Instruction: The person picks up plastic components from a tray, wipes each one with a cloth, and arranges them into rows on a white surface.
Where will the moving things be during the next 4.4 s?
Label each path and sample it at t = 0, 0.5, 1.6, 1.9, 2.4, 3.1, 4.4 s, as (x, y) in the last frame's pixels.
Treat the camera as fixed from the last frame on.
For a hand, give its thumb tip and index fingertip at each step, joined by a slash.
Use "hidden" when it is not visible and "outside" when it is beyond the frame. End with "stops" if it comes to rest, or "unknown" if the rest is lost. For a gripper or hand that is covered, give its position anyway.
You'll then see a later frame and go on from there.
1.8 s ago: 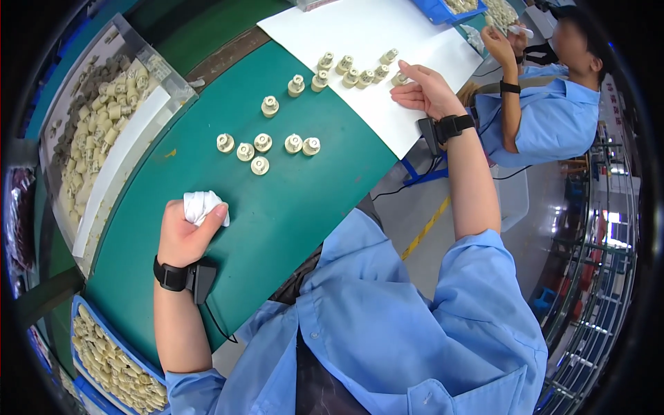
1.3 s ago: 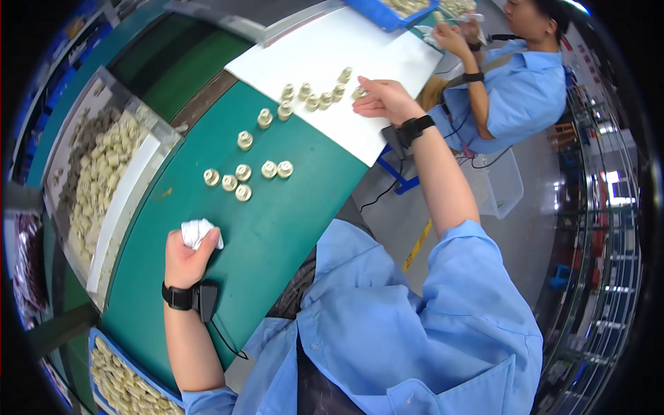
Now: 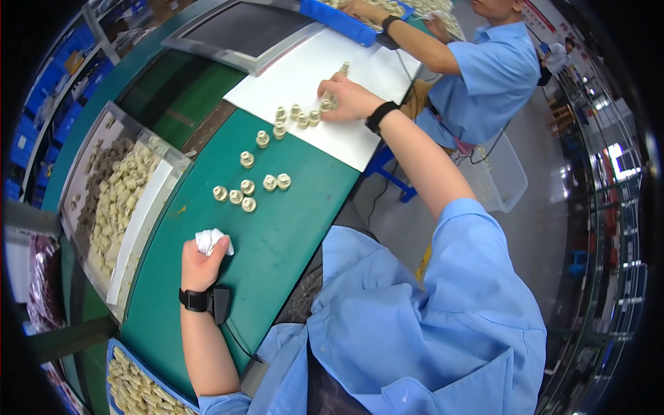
cream plastic component: (326, 105) (327, 113) stops
cream plastic component: (329, 95) (334, 109) (341, 113) stops
cream plastic component: (336, 110) (336, 115) (342, 124) stops
right hand: (325, 116)/(319, 94) (328, 125)/(326, 111) (342, 55)/(352, 74) (339, 58)/(351, 74) (338, 61)/(351, 74) (338, 61)/(341, 69) (333, 126)/(332, 111)

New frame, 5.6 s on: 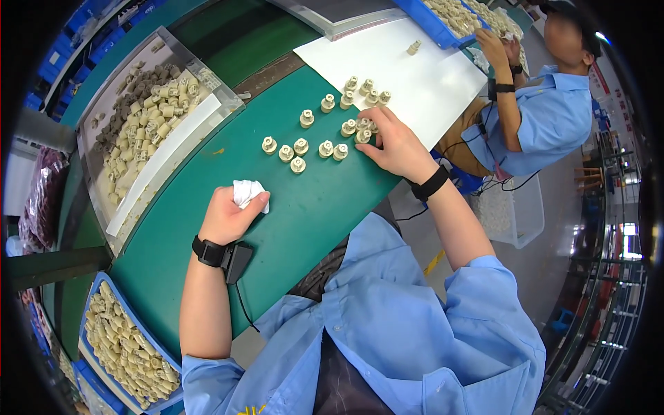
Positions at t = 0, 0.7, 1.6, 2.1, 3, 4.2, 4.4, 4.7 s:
right hand: (365, 148)/(362, 115) (395, 87)/(397, 84) (379, 88)/(381, 99) (382, 82)/(382, 96) (392, 81)/(386, 97) (419, 58)/(419, 72) (421, 59)/(418, 69) (417, 64)/(412, 72)

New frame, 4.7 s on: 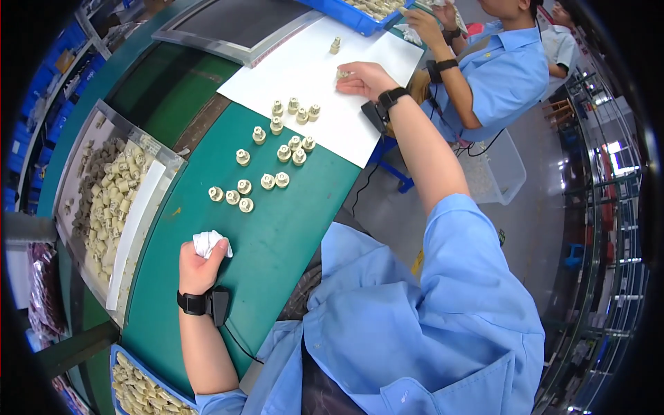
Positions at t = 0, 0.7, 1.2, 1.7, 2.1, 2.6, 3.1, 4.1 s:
cream plastic component: (335, 46) (335, 46) (335, 46) (335, 46) (333, 53) (332, 110) stops
cream plastic component: (342, 75) (334, 94) (310, 100) stops
right hand: (341, 62)/(339, 70) (335, 92)/(335, 95) (313, 96)/(316, 94) (340, 38)/(343, 52) (338, 38)/(335, 51) (337, 89)/(328, 110) (332, 92)/(330, 110) (330, 99)/(334, 107)

